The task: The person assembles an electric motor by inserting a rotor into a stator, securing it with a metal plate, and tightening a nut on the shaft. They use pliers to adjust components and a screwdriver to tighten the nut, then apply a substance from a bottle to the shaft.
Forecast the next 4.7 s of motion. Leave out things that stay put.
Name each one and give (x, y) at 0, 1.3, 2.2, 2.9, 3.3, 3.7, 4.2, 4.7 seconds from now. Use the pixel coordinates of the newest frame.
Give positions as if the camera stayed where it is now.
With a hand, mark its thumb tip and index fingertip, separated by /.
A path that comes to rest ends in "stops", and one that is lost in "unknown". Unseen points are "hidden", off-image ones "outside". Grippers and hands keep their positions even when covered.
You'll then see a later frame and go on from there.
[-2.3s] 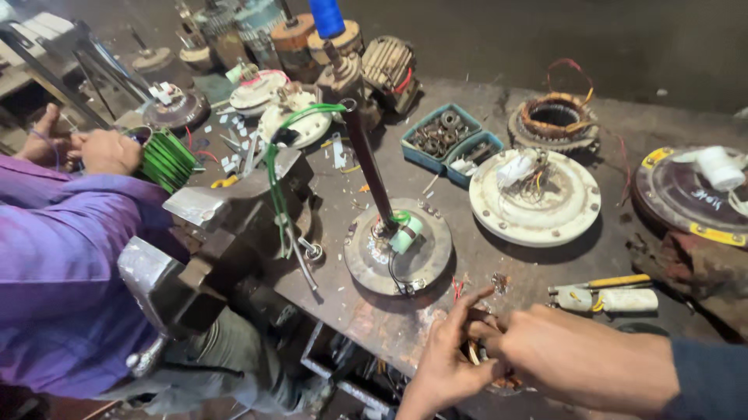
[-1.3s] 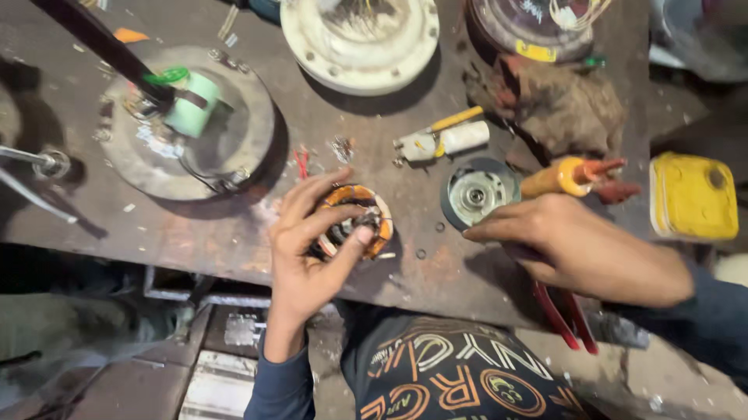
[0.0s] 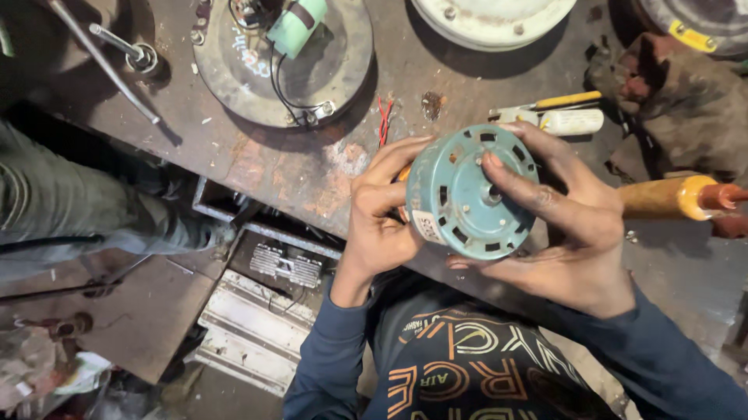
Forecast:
electric motor body with red wires: (409, 192) (439, 215) (433, 208) (423, 199) (425, 199) (425, 194) (429, 192) (419, 185)
teal motor end cover: (477, 192) (502, 206) (490, 206) (464, 163) (467, 161) (453, 166) (453, 173) (434, 177)
left hand: (435, 218)/(444, 177) (454, 271)/(486, 157) (452, 256)/(452, 152) (442, 241)/(457, 151) (430, 243)/(458, 150) (448, 238)/(447, 154) (439, 240)/(455, 155) (410, 203)/(382, 156)
right hand: (458, 263)/(483, 164) (446, 240)/(450, 203) (446, 236)/(453, 219) (440, 227)/(445, 207) (441, 223)/(445, 205) (444, 229)/(444, 203) (476, 224)/(481, 158) (444, 234)/(437, 167)

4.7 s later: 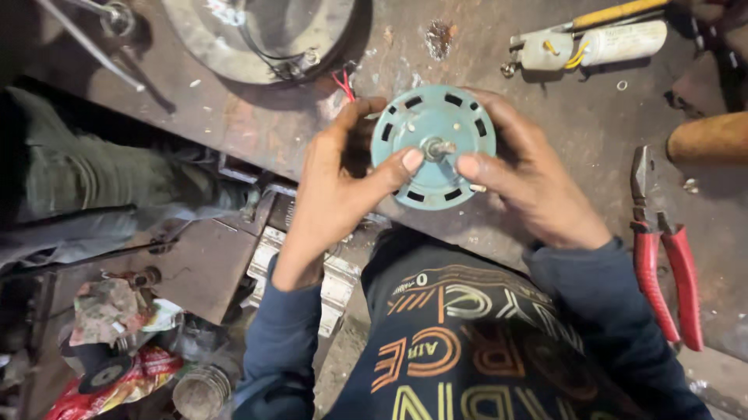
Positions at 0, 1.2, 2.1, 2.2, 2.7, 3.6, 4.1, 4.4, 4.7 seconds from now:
electric motor body with red wires: (430, 152) (457, 168) (446, 163) (451, 159) (449, 165) (407, 177) (385, 199) (441, 175) (450, 176)
teal motor end cover: (434, 147) (450, 211) (448, 203) (451, 197) (444, 205) (403, 216) (382, 206) (458, 200) (448, 185)
red-handled pliers: (657, 236) (659, 237) (580, 309) (581, 214) (568, 292) (573, 260) (562, 291) (512, 258) (498, 285)
left hand: (418, 174)/(389, 121) (438, 236)/(438, 103) (446, 236)/(431, 110) (444, 234)/(436, 109) (416, 229)/(435, 109) (412, 236)/(411, 110) (350, 184)/(354, 130) (427, 192)/(395, 117) (412, 172)/(405, 111)
right hand: (460, 206)/(452, 129) (604, 257)/(690, 236) (587, 284)/(569, 258) (577, 237)/(583, 219) (562, 273)/(573, 254) (554, 335)/(547, 239) (512, 325)/(617, 294) (498, 316)/(536, 279) (500, 319)/(527, 301)

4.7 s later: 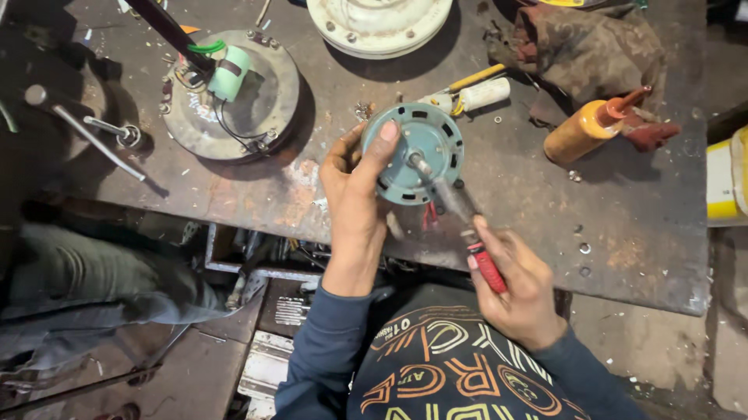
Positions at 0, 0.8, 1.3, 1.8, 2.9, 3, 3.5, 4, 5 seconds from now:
electric motor body with red wires: (414, 149) (391, 160) (413, 173) (427, 181) (430, 184) (431, 185) (427, 187) (432, 190) (458, 198)
teal motor end cover: (414, 156) (386, 184) (406, 203) (428, 205) (426, 210) (427, 209) (422, 213) (425, 211) (446, 210)
red-handled pliers: (471, 236) (516, 177) hidden hidden (532, 154) stops
long metal bolt: hidden (414, 92) (414, 92) (414, 92) (414, 92) (414, 92) (433, 105) (491, 93) (509, 140)
left hand: (386, 136)/(379, 122) (352, 164)/(360, 142) (386, 186)/(390, 143) (434, 220)/(402, 138) (420, 232)/(378, 125) (421, 236)/(383, 123) (417, 231)/(416, 142) (414, 233)/(436, 155) (422, 236)/(431, 175)
right hand: (481, 267)/(487, 226) (516, 220)/(529, 172) (426, 138)/(398, 114) (437, 138)/(411, 127) (456, 159)/(436, 152) (455, 128)/(433, 114) (459, 123)/(432, 119) (489, 110)/(491, 97) (510, 167)/(503, 147)

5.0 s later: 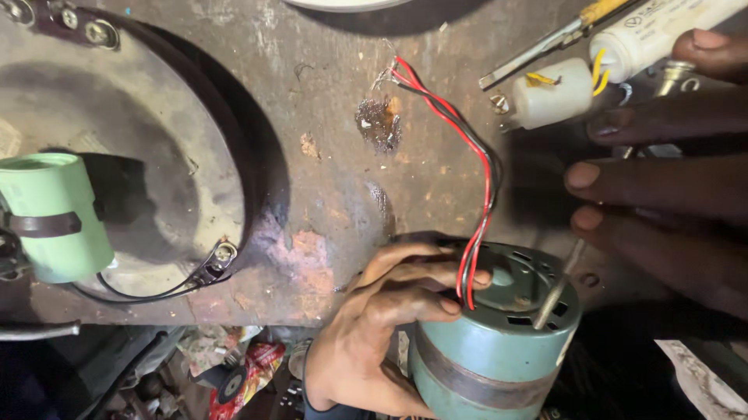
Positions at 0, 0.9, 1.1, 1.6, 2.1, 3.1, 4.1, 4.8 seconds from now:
electric motor body with red wires: (493, 333) (498, 350) (497, 372) (475, 388) (473, 378) outside (471, 392) (450, 343)
teal motor end cover: (477, 402) (477, 412) outside outside outside outside (431, 404) (396, 335)
long metal bolt: (602, 204) (578, 231) (589, 281) (559, 319) (544, 343) hidden (571, 376) (566, 392)
left hand: outside/(440, 308) (456, 419)/(481, 301) outside/(477, 314) outside/(454, 320) outside/(444, 308) outside/(485, 359) outside/(396, 379) (502, 365)/(370, 340)
right hand: (595, 244)/(588, 239) (606, 315)/(567, 276) (627, 347)/(566, 327) (578, 268)/(562, 258) (580, 282)/(559, 266) (545, 209)/(480, 201) (637, 374)/(623, 365) (627, 379)/(608, 371)

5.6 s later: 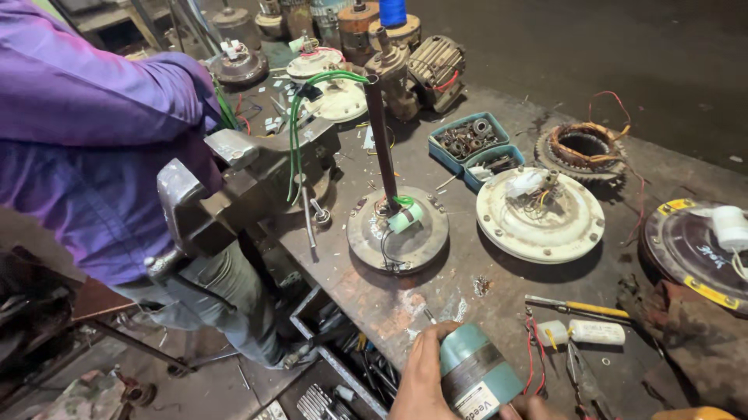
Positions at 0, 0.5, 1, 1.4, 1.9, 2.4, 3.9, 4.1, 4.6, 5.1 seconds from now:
electric motor body with red wires: (479, 376) (461, 374) (458, 375) (462, 373) (458, 375) (474, 367) (460, 385) (441, 366) (437, 376) (437, 369)
teal motor end cover: (463, 348) (438, 353) (435, 355) (440, 353) (435, 357) (448, 350) (437, 393) (425, 375) (422, 396) (430, 388)
long metal bolt: hidden hidden (518, 394) (516, 397) (501, 397) (518, 380) (463, 414) (450, 378) (449, 393) (448, 410)
left hand: (482, 410)/(450, 334) (482, 405)/(428, 329) (481, 402)/(425, 330) (486, 409)/(428, 329) (489, 408)/(427, 329) (403, 342)/(401, 339) (449, 394)/(486, 365) (440, 372)/(457, 349) (417, 416)/(459, 329) (438, 393)/(455, 323)

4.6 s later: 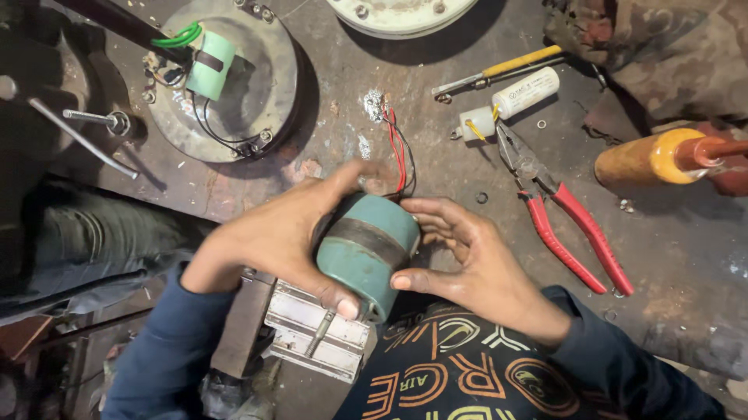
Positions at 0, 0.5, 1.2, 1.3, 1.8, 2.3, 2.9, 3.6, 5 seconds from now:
electric motor body with red wires: (369, 247) (366, 240) (372, 289) (373, 289) (381, 290) (386, 287) (390, 253) (399, 242) (410, 221)
teal motor end cover: (355, 280) (363, 268) (366, 323) (368, 322) (376, 323) (377, 320) (374, 285) (387, 274) (411, 255)
red-handled pliers: (552, 201) (552, 201) (552, 201) (552, 201) (529, 207) (572, 234) (545, 239) (572, 234) (515, 375)
long metal bolt: (390, 259) (392, 285) (380, 356) (382, 354) (392, 357) (390, 348) (387, 307) (401, 297) (446, 282)
left hand: (352, 315)/(381, 175) (371, 281)/(374, 167) (350, 348)/(396, 241) (350, 345)/(398, 231) (365, 357)/(421, 231) (355, 342)/(407, 238) (360, 299)/(398, 212) (395, 294)/(383, 170) (399, 270)/(390, 171)
right hand: (400, 286)/(401, 210) (404, 244)/(414, 184) (432, 276)/(438, 199) (439, 278)/(444, 200) (506, 253)/(550, 205) (568, 263)/(570, 201) (560, 299)/(535, 199) (537, 318)/(514, 272) (518, 399)/(502, 319)

